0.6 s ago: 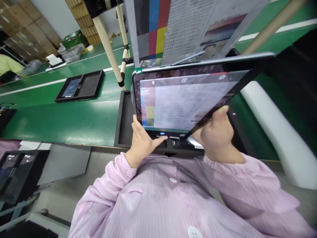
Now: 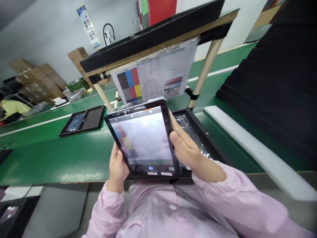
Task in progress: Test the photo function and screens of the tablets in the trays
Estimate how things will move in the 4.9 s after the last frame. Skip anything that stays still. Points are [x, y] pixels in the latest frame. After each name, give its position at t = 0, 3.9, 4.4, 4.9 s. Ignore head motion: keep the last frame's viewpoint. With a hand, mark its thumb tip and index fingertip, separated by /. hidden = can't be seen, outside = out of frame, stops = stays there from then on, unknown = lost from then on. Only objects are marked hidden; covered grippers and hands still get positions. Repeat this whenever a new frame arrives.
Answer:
black tablet with green tab: [144, 141] [122, 154] stops
black tablet with green tab: [191, 134] [188, 132] [153, 124] [156, 123]
left hand: [119, 149]/[115, 140] [136, 158]/[128, 143] [153, 154]/[123, 139] [152, 154]/[123, 142]
right hand: [170, 131]/[163, 112] [211, 128]/[200, 123] [185, 126]/[174, 136] unknown

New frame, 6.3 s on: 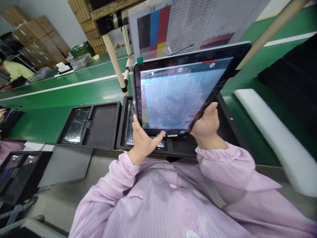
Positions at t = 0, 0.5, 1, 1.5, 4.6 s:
black tablet with green tab: [179, 96] [179, 96] [180, 96] [179, 96] [197, 124]
left hand: [163, 132]/[133, 115] [163, 133]/[138, 116] [165, 133]/[143, 119] [163, 133]/[138, 121] [176, 124]/[169, 110]

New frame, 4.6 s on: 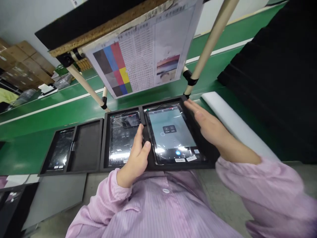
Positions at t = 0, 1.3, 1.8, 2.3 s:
left hand: [147, 141]/[142, 126] [128, 142]/[133, 135] [100, 145]/[100, 140] [95, 145]/[95, 142]

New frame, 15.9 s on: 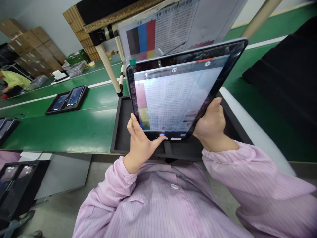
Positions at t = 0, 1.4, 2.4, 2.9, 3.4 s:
black tablet with green tab: [176, 97] [174, 98] [175, 121] [177, 116] [188, 109]
left hand: [164, 135]/[131, 113] [166, 136]/[132, 114] [134, 119]/[131, 111] [137, 116]/[134, 108] [150, 110]/[146, 101]
right hand: [222, 96]/[190, 103] [223, 95]/[188, 106] [247, 99]/[235, 58] [225, 102]/[234, 57] [196, 111]/[266, 47]

